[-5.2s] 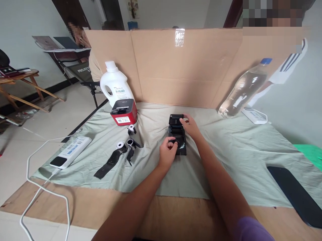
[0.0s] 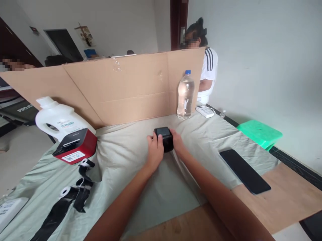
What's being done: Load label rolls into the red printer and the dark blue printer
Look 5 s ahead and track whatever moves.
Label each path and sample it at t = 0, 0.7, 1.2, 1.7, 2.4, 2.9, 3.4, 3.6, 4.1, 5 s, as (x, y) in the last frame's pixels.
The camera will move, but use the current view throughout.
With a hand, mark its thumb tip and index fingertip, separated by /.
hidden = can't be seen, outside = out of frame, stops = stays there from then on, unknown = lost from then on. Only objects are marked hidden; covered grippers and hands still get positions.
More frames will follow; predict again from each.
dark blue label printer: (164, 139) (189, 126) stops
red label printer with black lid: (76, 147) (76, 147) (76, 147) (76, 147) (78, 145) (88, 134) (135, 146) (136, 147) (136, 147) (136, 149)
left hand: (159, 135)/(160, 134) (184, 123)/(188, 124) (189, 125)/(192, 129) (169, 114)/(175, 119) (57, 150)/(63, 147) (62, 142)/(71, 136) (119, 158)/(122, 146) (120, 158)/(123, 147) (121, 159)/(123, 148) (116, 158)/(123, 152)
right hand: (172, 128)/(166, 131) (202, 119)/(195, 118) (206, 122)/(201, 125) (203, 124)/(201, 123) unknown

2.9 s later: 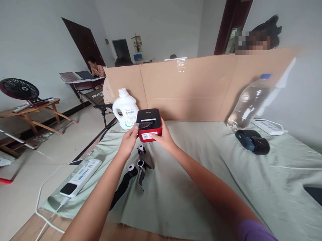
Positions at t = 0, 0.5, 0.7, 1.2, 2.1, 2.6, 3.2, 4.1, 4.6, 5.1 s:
red label printer with black lid: (149, 125) (190, 147) (189, 148) (189, 148) (190, 151) (188, 149) (187, 151) (183, 142) (182, 148) (185, 146)
thin black label roll: hidden hidden hidden hidden (188, 143) (182, 137) (186, 139) (124, 131) (122, 148) (122, 149)
left hand: (136, 127)/(140, 123) (180, 154)/(178, 144) (179, 154)/(177, 144) (179, 155)/(177, 145) (175, 153)/(178, 149) (174, 154)/(178, 147) (180, 159)/(180, 147) (164, 150)/(169, 143) (167, 149)/(169, 143) (178, 153)/(175, 144)
right hand: (149, 135)/(158, 118) (192, 160)/(200, 142) (191, 160)/(199, 143) (191, 160)/(201, 143) (195, 158)/(201, 142) (189, 135)/(185, 134) (188, 145)/(185, 145) (123, 133)/(124, 127) (120, 151)/(119, 148) (137, 147)/(142, 145)

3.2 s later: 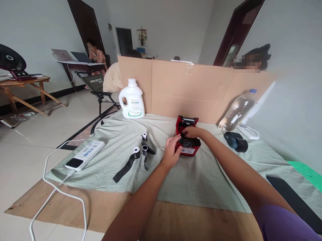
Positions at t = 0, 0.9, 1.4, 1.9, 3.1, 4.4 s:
red label printer with black lid: (188, 139) (184, 132) (183, 137) (185, 137) (190, 139) (190, 138)
black label roll with long tail: (136, 152) (136, 152) (136, 152) (136, 152) (183, 133) (186, 141)
thin black label roll: (185, 133) (133, 117) (125, 134) stops
left hand: (181, 146)/(182, 136) (167, 138)/(171, 133) (169, 138)/(171, 133) (179, 142)/(176, 135) (174, 142)/(174, 136) (184, 149)/(187, 148)
right hand: (186, 138)/(183, 137) (132, 119)/(133, 114) (124, 136)/(122, 133) (141, 134)/(145, 133) (187, 131)/(182, 127) (196, 117)/(194, 117)

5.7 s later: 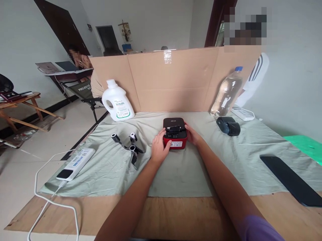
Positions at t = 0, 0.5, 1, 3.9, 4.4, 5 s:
dark blue label printer: (227, 125) (227, 125) (227, 125) (227, 125) (227, 124) (177, 136)
red label printer with black lid: (175, 133) (175, 134) (175, 133) (125, 123) stops
right hand: (184, 126)/(179, 120) (183, 128)/(179, 120) (184, 127)/(180, 121) (203, 130)/(203, 126) (221, 128)/(239, 122) (173, 143)/(185, 130)

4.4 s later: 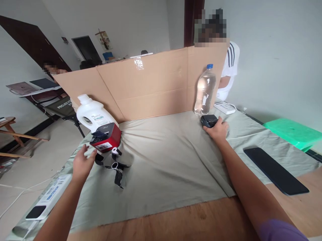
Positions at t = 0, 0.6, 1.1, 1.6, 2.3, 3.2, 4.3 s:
dark blue label printer: (209, 121) (157, 144) (158, 146) stops
left hand: (96, 150)/(91, 147) (154, 154)/(155, 144) (153, 156)/(155, 146) (153, 157)/(154, 147) (153, 161)/(154, 148) (148, 155)/(154, 147) (149, 152)/(153, 142)
right hand: (204, 126)/(220, 117) (156, 152)/(166, 136) (155, 153)/(169, 138) (155, 154)/(168, 138) (157, 157)/(168, 142) (155, 156)/(165, 143) (155, 156)/(165, 144)

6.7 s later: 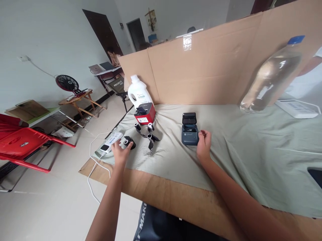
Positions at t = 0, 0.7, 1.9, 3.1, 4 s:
black label roll with hollow core: (150, 137) (149, 137) (186, 129) (189, 130) (189, 137)
left hand: (131, 142)/(123, 140) (150, 140)/(149, 136) (184, 136)/(178, 128) (189, 142)/(189, 136) (188, 142)/(187, 140)
right hand: (201, 133)/(201, 131) (200, 133)/(200, 132) (192, 127)/(188, 124) (193, 128)/(192, 125) (192, 129)/(189, 122)

